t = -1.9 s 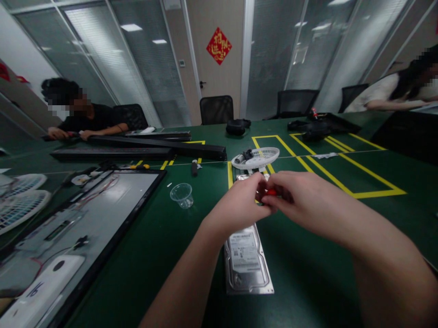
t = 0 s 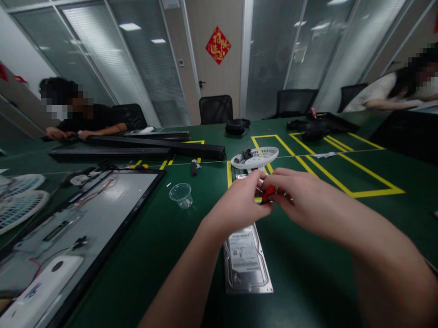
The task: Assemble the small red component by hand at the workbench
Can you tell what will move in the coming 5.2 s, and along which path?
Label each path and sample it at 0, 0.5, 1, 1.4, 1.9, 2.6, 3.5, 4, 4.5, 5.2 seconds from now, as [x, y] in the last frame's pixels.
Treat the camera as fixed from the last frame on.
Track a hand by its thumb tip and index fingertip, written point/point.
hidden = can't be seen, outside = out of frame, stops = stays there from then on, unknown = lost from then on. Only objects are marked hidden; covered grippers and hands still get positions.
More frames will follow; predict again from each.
right hand: [276, 193]/[259, 195] [276, 193]/[260, 196] [275, 192]/[264, 193] [277, 193]/[263, 195] [277, 194]/[262, 194] [267, 195]/[263, 193] [267, 195]/[265, 196] [267, 196]/[265, 195] [269, 195]/[264, 193] [266, 197]/[263, 193]

